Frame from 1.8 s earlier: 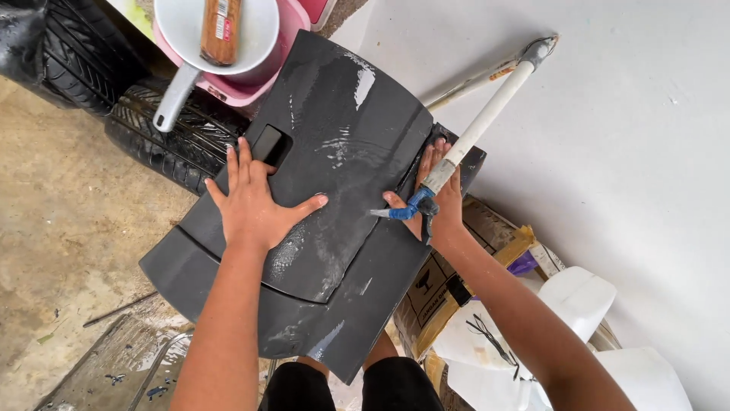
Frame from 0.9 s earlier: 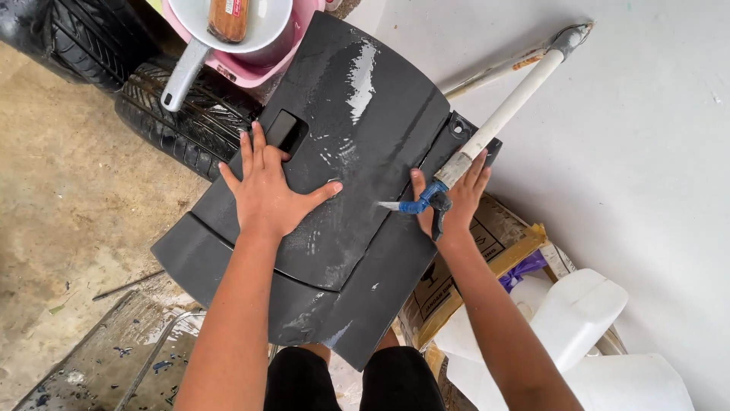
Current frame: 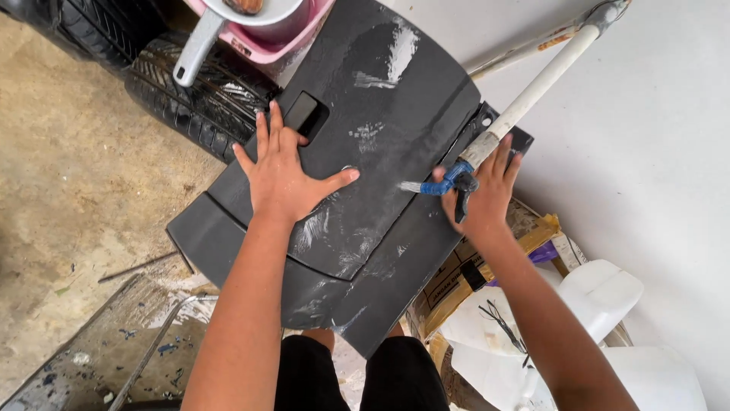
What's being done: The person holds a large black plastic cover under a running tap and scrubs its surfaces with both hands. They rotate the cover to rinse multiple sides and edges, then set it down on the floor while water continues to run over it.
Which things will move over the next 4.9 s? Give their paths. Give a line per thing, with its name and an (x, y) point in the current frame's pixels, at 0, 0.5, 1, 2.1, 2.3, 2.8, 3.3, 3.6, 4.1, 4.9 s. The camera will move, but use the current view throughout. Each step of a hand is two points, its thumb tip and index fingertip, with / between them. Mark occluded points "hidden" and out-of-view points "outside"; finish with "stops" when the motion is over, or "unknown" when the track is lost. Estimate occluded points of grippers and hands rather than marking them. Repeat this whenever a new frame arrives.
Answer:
right hand: (433, 182)/(458, 136) (341, 288)/(385, 247) (340, 335)/(367, 282) (416, 343)/(402, 313) (421, 369)/(407, 335) (418, 372)/(409, 344) (454, 342)/(450, 362) (465, 351)/(456, 369) (468, 371)/(457, 378) (417, 143)/(473, 121)

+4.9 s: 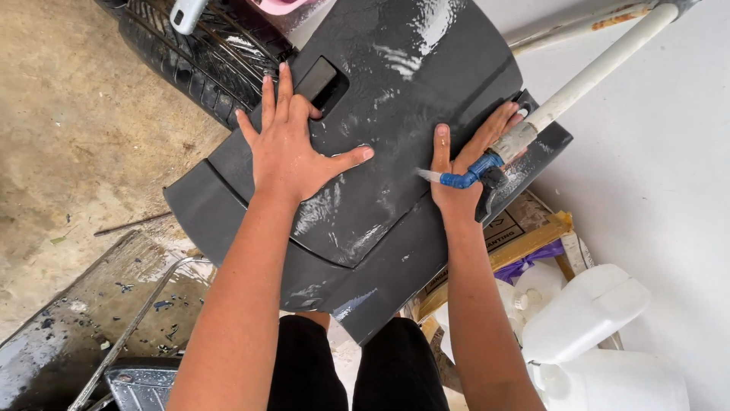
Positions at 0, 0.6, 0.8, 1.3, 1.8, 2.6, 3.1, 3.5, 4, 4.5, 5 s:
large black plastic cover: (376, 171) (379, 171) (377, 171) (373, 169) (374, 167) (387, 207) (423, 226) (417, 226) (425, 194) (429, 190) (423, 199)
left hand: (371, 152)/(319, 130) (374, 154)/(322, 134) (373, 153)/(321, 131) (371, 150)/(320, 132) (361, 141)/(317, 127) (253, 242)/(215, 208) (359, 229)/(308, 191) (427, 205)/(394, 154) (408, 274)/(419, 205) (426, 172)/(388, 137) (402, 130)/(365, 113)
right hand: (443, 125)/(510, 106) (366, 225)/(418, 200) (341, 256)/(391, 228) (401, 298)/(390, 307) (445, 218)/(438, 213) (456, 261)/(438, 255) (475, 283)/(467, 275) (489, 250)/(483, 251) (490, 218)/(493, 221) (506, 205)/(509, 216) (499, 217)/(501, 224)

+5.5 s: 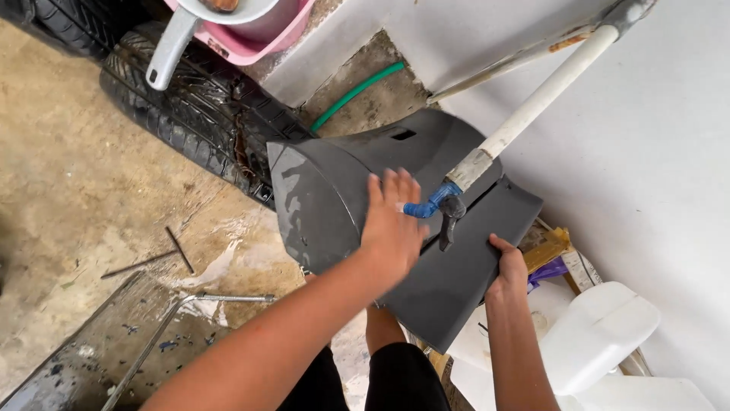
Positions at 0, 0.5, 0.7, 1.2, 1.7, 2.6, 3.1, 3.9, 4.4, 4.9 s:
large black plastic cover: (401, 223) (405, 212) (402, 220) (408, 209) (406, 208) (390, 209) (404, 205) (397, 205) (383, 208) (390, 198)
left hand: (426, 226)/(414, 187) (440, 252)/(438, 215) (419, 186)/(393, 153) (417, 299)/(430, 261) (476, 311)/(483, 272) (375, 159)/(349, 130) (363, 149)/(352, 136) (376, 167)/(342, 136) (400, 148)/(396, 127) (398, 187)/(365, 136)
right hand: (485, 233)/(493, 240) (490, 226)/(498, 238) (488, 235)/(493, 243) (495, 223)/(499, 233) (489, 230)/(487, 240) (466, 243)/(467, 246) (477, 240)/(475, 242) (473, 243)/(474, 242) (466, 247)/(464, 250) (448, 223)/(447, 229)

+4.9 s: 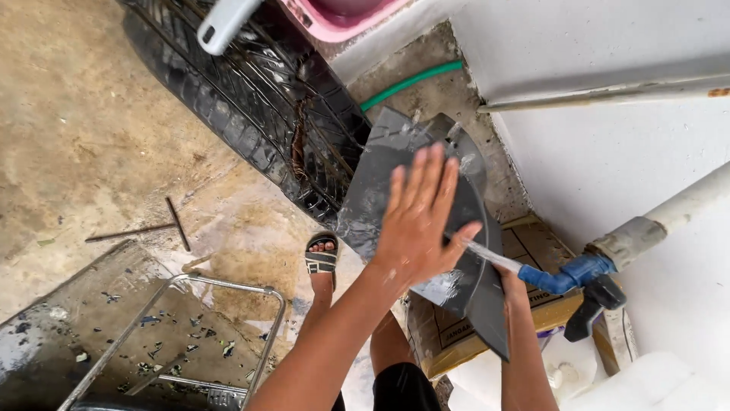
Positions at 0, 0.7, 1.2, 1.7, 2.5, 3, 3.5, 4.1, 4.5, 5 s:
large black plastic cover: (422, 211) (436, 212) (430, 196) (434, 202) (434, 211) (437, 205) (434, 202) (441, 211) (440, 206) (436, 214)
left hand: (481, 228)/(454, 160) (453, 229)/(435, 189) (416, 224)/(412, 190) (422, 227)/(413, 197) (425, 225)/(415, 189) (384, 224)/(396, 224) (381, 239)/(389, 240) (372, 233)/(388, 238) (371, 229)/(386, 238) (374, 238)/(387, 249)
right hand: (486, 251)/(479, 255) (479, 258)/(480, 261) (416, 219)/(425, 185) (408, 217)/(425, 175) (395, 209)/(408, 153) (384, 242)/(391, 207) (407, 170)/(440, 136) (376, 242)/(390, 199) (377, 240)/(385, 193) (376, 245)/(377, 204)

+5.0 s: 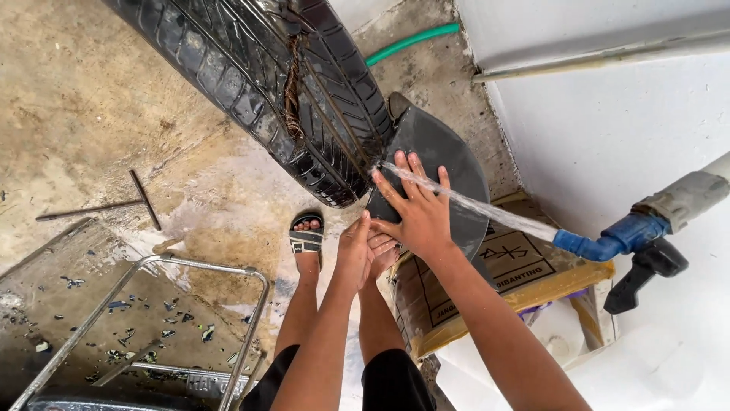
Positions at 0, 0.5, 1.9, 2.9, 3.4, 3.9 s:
large black plastic cover: (433, 185) (426, 180) (436, 169) (428, 177) (431, 167) (421, 171)
left hand: (366, 212)/(379, 224) (371, 221)/(372, 237) (373, 192)/(379, 212) (373, 191)/(372, 216) (374, 193)/(380, 213) (367, 193)/(370, 213)
right hand: (369, 219)/(372, 173) (399, 126)/(432, 91) (457, 130)/(418, 159) (409, 108)/(434, 66) (412, 224)/(423, 191) (400, 233)/(424, 189)

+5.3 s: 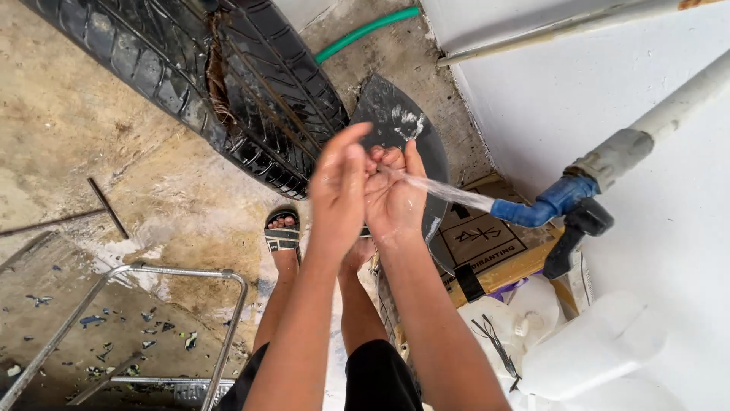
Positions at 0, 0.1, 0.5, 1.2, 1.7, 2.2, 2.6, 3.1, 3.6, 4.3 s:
large black plastic cover: (397, 148) (397, 148) (399, 160) (395, 178) (375, 177) (390, 182) (393, 174) (387, 170) (391, 172) (382, 175)
left hand: (357, 154)/(371, 132) (403, 139)/(420, 155) (403, 165)/(410, 125) (383, 198)/(375, 157) (416, 255)/(433, 218) (420, 146)/(398, 98) (376, 135)/(377, 107) (433, 175)/(421, 136) (400, 197)/(403, 146) (425, 243)/(427, 183)
right hand: (414, 143)/(383, 162) (410, 132)/(395, 159) (398, 187)/(419, 148) (379, 138)/(396, 123) (399, 130)/(398, 141) (426, 98)/(401, 128) (427, 96)/(401, 117) (424, 97)/(403, 118) (427, 99)/(404, 120) (421, 110)/(405, 131)

